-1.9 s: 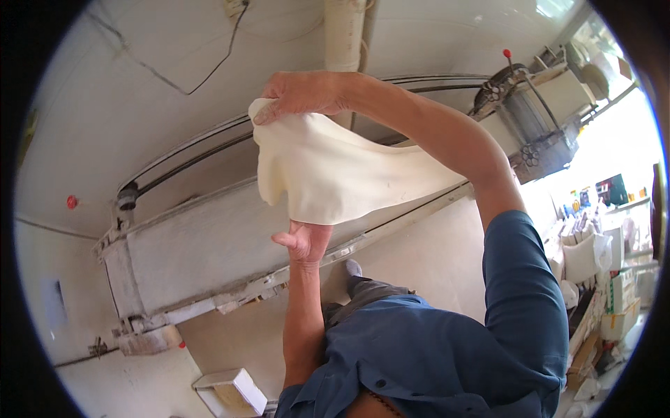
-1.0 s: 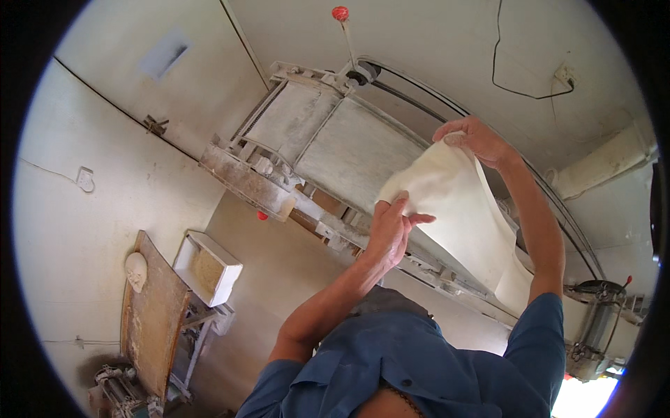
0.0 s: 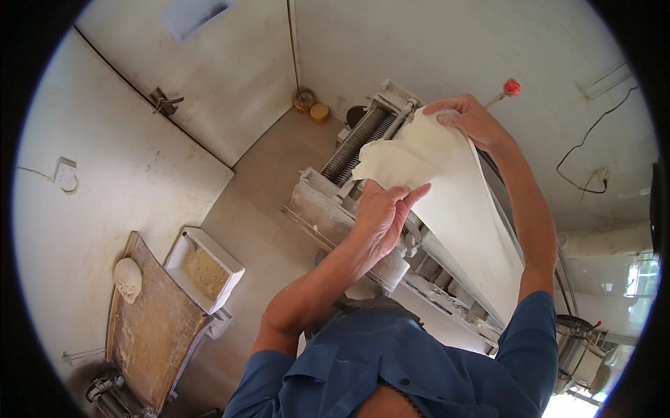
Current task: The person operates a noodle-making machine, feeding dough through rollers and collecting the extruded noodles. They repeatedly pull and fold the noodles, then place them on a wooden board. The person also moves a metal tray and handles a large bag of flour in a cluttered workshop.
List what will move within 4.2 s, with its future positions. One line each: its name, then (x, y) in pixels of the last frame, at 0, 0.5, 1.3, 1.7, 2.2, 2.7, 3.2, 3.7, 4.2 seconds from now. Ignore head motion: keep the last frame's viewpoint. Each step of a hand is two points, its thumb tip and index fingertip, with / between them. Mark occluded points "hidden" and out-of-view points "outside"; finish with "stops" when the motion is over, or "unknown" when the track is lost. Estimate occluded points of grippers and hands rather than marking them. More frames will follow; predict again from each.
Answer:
long dough sheet: (450, 199) (430, 192) (449, 209) hidden hidden hidden hidden hidden hidden
lever with red knob: hidden hidden (341, 253) (353, 245) (364, 249) (382, 225) (376, 207) (408, 222) (440, 237)
handful of fresh noodles: hidden hidden hidden hidden (329, 209) (350, 201) (332, 209) (304, 232) (319, 203)
left hand: (408, 189)/(405, 170) (352, 161)/(359, 163) (238, 285)/(235, 264) (244, 275)/(242, 265) (332, 210)/(324, 188) (364, 192)/(360, 188) (336, 208)/(331, 207) (303, 206)/(301, 208) (343, 200)/(340, 189)
right hand: (440, 122)/(427, 117) (402, 101)/(390, 95) (331, 254)/(338, 241) (338, 249)/(339, 257) (335, 255)/(336, 258) (333, 262)/(335, 258) (329, 264)/(332, 261) (323, 246)/(325, 243) (335, 261)/(337, 258)

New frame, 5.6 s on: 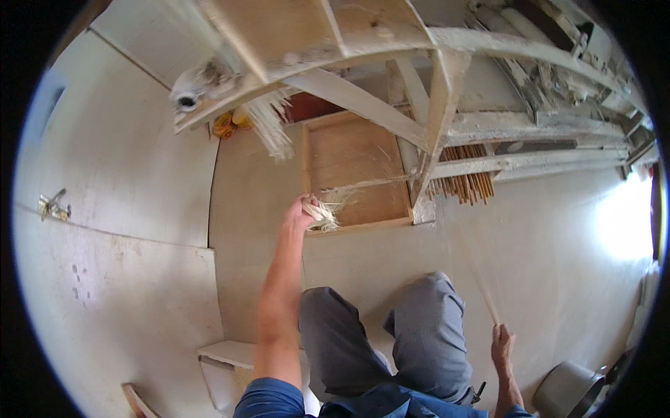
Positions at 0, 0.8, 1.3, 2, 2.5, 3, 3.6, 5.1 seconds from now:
handful of fresh noodles: (319, 214) (313, 225) (303, 229) (304, 226) (309, 225) (310, 223) (276, 213) (297, 196)
thin wooden stick: (484, 287) (299, 154) (255, 158) (321, 138) (326, 159) (323, 152) stops
left hand: (304, 192)/(307, 193) (294, 210)/(296, 213) (283, 213)/(286, 214) (288, 212)/(290, 205) (292, 207)/(295, 203) (291, 207)/(294, 202) (228, 201)/(232, 182) (260, 172)/(285, 170)
right hand: (496, 324)/(498, 332) (304, 160)/(309, 167) (277, 176)/(283, 187) (337, 156)/(344, 167) (330, 170)/(343, 168) (256, 148)/(259, 129) (294, 221)/(294, 219) (278, 172)/(297, 187)

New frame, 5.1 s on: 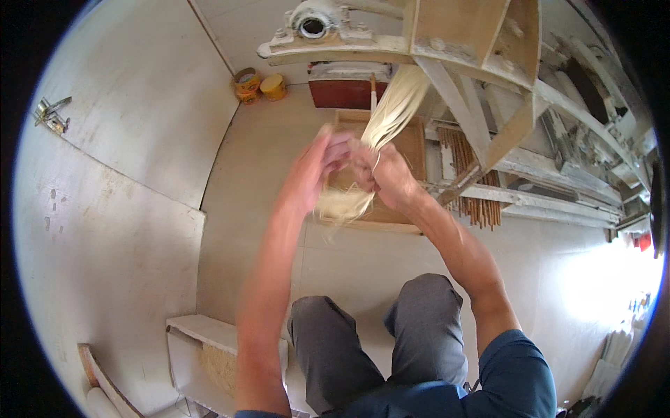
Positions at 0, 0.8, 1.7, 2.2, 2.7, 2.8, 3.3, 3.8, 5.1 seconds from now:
lever with red knob: hidden hidden outside outside outside (386, 17) hidden hidden hidden
handful of fresh noodles: (361, 172) (359, 137) hidden hidden hidden hidden hidden hidden hidden
left hand: (330, 136)/(349, 144) (300, 136)/(316, 139) unknown
right hand: (353, 141)/(368, 163) (407, 129)/(407, 121) (418, 227)/(417, 218) (351, 74)/(357, 72) (404, 124)/(400, 123) (404, 131)/(401, 133) (564, 38)/(555, 41) outside outside

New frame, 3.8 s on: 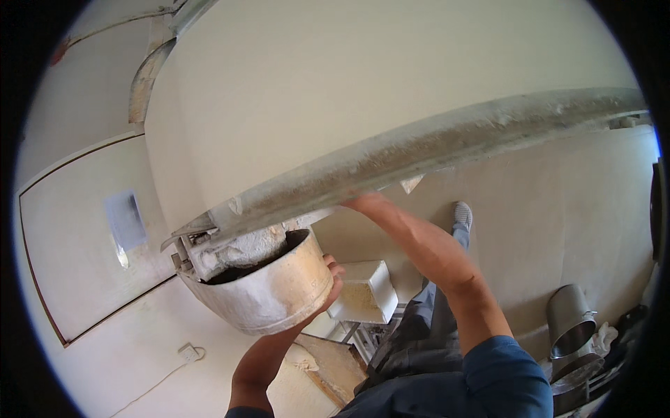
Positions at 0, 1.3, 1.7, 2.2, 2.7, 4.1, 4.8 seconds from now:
left hand: (334, 278)/(339, 274) (503, 274)/(507, 263) (593, 237)/(591, 227) unknown
right hand: (310, 188)/(307, 180) (517, 357)/(510, 359) (606, 331)/(598, 333) (626, 321)/(622, 323) unknown

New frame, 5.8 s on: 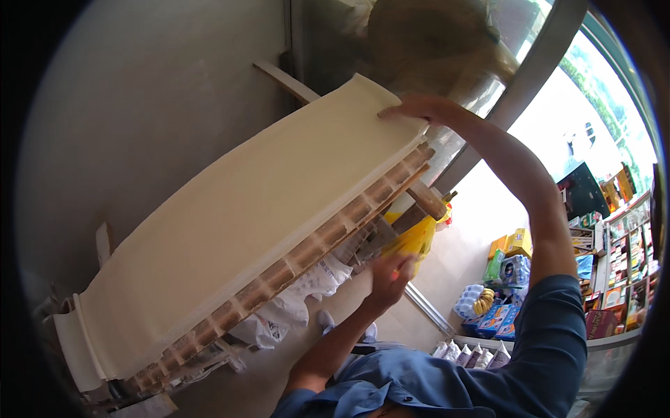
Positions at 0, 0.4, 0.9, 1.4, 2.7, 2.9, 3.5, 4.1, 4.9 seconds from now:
folded stack of dough sheet: (246, 214) (257, 194) (292, 174) (422, 166) hidden hidden hidden hidden hidden
left hand: (410, 259)/(418, 257) (347, 142)/(341, 132) (262, 156)/(244, 147) (419, 239)/(423, 236) outside outside outside outside unknown
right hand: (383, 116)/(380, 115) (357, 47)/(344, 34) (344, 142)/(347, 127) (455, 237)/(454, 224) outside outside unknown

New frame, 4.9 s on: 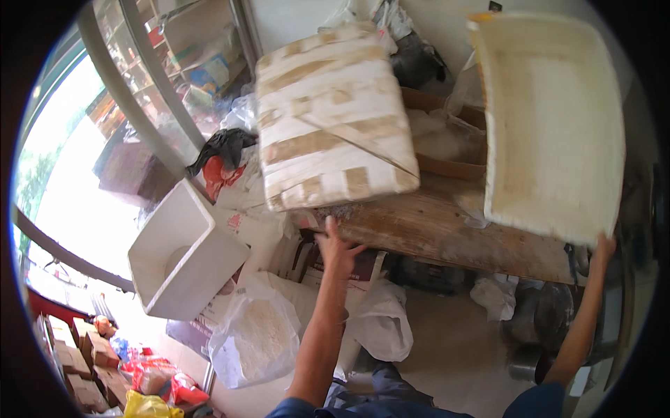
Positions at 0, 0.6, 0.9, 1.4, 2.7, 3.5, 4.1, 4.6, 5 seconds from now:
foam box with yellow tape: (550, 125) (573, 228) (566, 267) (552, 327) (473, 219) hidden hidden hidden hidden
foam box with green tape: (333, 117) (319, 96) (292, 90) (267, 82) (254, 81) (177, 117) (510, 386) outside hidden
left hand: (326, 218)/(329, 225) (283, 136)/(246, 140) (296, 159)/(271, 130) (204, 125)/(192, 116) (159, 154)/(176, 152) (91, 271)/(86, 260) (436, 379)/(444, 361) outside outside
right hand: (601, 231)/(604, 227) (573, 339)/(576, 333) (551, 368)/(550, 365) outside/(516, 416) (493, 331)/(496, 321) (365, 314)/(362, 315) outside outside unknown

